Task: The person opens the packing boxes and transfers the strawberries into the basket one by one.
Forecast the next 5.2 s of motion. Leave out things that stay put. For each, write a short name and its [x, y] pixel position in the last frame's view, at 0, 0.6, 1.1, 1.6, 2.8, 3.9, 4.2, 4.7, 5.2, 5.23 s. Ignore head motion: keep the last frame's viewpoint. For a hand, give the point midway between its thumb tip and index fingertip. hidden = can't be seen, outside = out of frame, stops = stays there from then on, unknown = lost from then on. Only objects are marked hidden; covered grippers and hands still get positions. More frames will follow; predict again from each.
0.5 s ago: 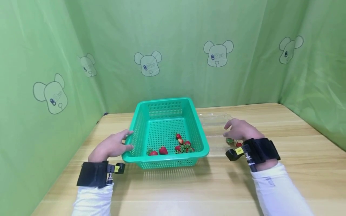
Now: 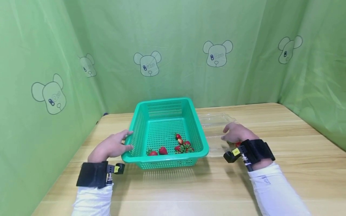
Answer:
red strawberry with green leaves: [227, 140] [224, 139] [223, 137] [222, 137] [219, 132] [216, 126] [214, 125] [209, 124] [200, 125] [199, 125]
right hand: [230, 136] [232, 140] [231, 140] [229, 139] [224, 134] [219, 127] [217, 127] [212, 125] [203, 126] [202, 126]

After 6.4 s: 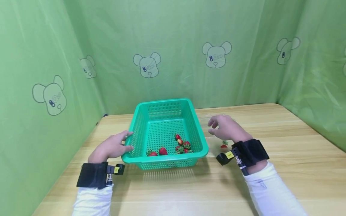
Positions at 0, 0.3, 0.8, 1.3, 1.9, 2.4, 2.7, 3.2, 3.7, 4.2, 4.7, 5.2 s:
red strawberry with green leaves: [224, 146] [224, 146] [224, 146] [222, 142] [220, 139] [221, 134] [220, 131] [219, 129] [218, 127] [215, 126] [211, 126] [208, 125]
right hand: [217, 129] [224, 132] [229, 139] [229, 146] [229, 144] [228, 139] [224, 137] [224, 133] [222, 132] [219, 131] [216, 129] [212, 127]

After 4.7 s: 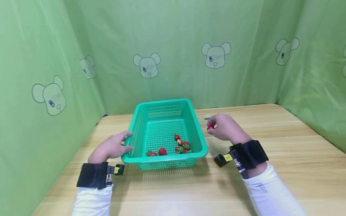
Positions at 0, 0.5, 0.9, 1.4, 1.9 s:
red strawberry with green leaves: [211, 127] [207, 126] [204, 126] [200, 126] [190, 144]
right hand: [216, 129] [212, 128] [208, 127] [204, 128] unknown

